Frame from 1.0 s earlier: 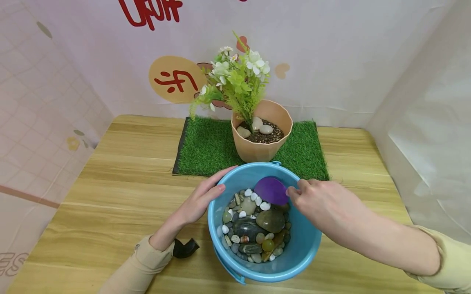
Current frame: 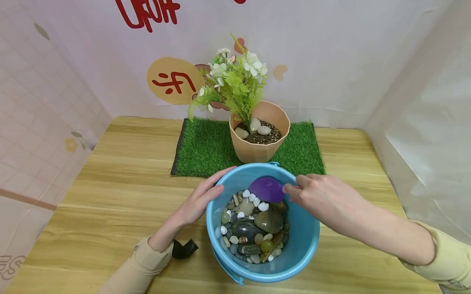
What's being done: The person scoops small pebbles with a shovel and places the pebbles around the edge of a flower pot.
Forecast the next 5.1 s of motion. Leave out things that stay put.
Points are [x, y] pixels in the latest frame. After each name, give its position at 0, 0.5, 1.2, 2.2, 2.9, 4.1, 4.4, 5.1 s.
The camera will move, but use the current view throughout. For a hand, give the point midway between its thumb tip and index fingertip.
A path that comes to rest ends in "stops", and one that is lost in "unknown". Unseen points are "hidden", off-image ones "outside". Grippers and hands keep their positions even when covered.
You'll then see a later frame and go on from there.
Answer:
purple shovel with pink handle: [271, 189] [263, 191] [253, 211] [263, 211] [250, 204] [253, 217] [254, 215] [255, 204]
bunch of small white and tan pebbles: hidden hidden hidden hidden hidden [233, 220] [232, 218] [234, 203]
right hand: [293, 198] [286, 198] [287, 218] [291, 220] [278, 209] [272, 222] [273, 220] [277, 211]

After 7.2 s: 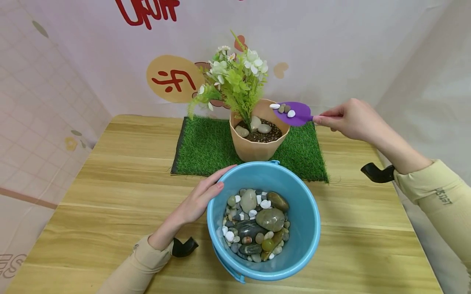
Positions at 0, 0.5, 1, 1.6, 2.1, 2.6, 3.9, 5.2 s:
purple shovel with pink handle: [300, 115] [297, 109] [294, 107] [299, 119] [290, 147] [275, 189] [284, 208] [268, 226]
large olive-brown stone: [270, 219] [270, 219] [270, 219] [270, 219] [270, 219] [270, 219] [273, 226] [255, 242]
bunch of small white and tan pebbles: [283, 109] [282, 106] [264, 121] stops
right hand: [317, 120] [313, 114] [320, 117] [328, 134] [324, 156] [301, 194] [315, 201] [282, 226]

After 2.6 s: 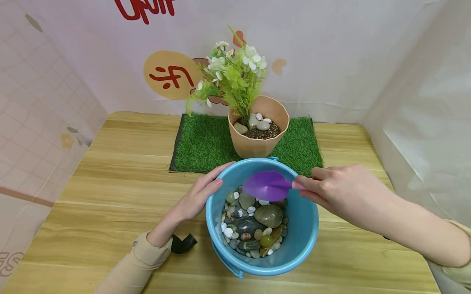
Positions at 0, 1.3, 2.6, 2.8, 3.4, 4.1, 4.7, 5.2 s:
purple shovel with pink handle: [273, 186] [283, 205] [266, 223] [266, 223] [266, 224] [269, 227] [266, 219] [272, 197]
large olive-brown stone: [269, 216] [271, 223] [254, 240] [251, 240] [252, 241] [255, 242] [248, 232] [253, 205]
right hand: [299, 191] [313, 198] [281, 223] [281, 223] [284, 226] [284, 223] [286, 214] [297, 196]

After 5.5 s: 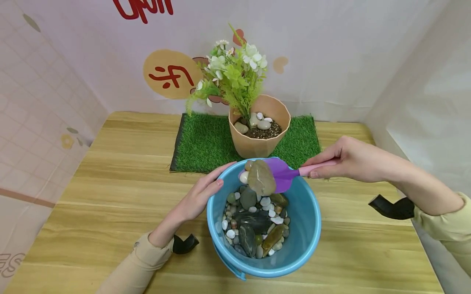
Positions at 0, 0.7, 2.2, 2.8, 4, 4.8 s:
purple shovel with pink handle: [281, 175] [292, 126] [286, 110] [288, 130] [271, 224] [260, 225]
large olive-brown stone: [261, 178] [273, 124] [254, 134] stops
right hand: [308, 176] [313, 130] [308, 110] [320, 135] [295, 230] [283, 234]

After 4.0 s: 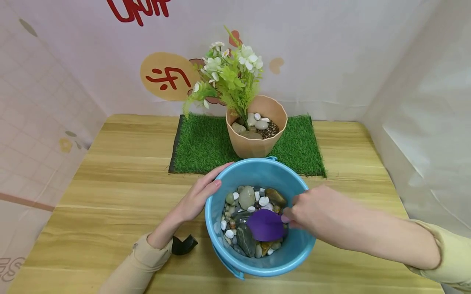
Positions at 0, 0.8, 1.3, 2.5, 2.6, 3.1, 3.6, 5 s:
purple shovel with pink handle: [269, 225] [258, 225] [251, 223] [257, 229] [257, 229] [257, 228] [256, 220] [295, 140]
dark green striped oblong stone: [246, 240] [246, 240] [244, 243] [244, 242] [244, 242] [242, 241] [236, 235] [273, 140]
right hand: [292, 230] [281, 234] [276, 225] [279, 228] [277, 230] [275, 225] [275, 216] [322, 143]

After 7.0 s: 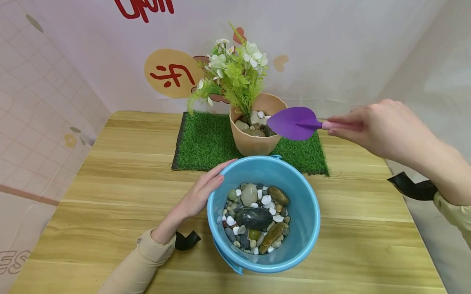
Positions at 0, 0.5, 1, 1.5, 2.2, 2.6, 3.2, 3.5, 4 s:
purple shovel with pink handle: [300, 123] [286, 158] [274, 206] [267, 221] [257, 220] stops
right hand: [331, 129] [320, 164] [303, 212] [297, 222] [277, 223] [277, 224] [276, 224] [276, 222] [276, 214]

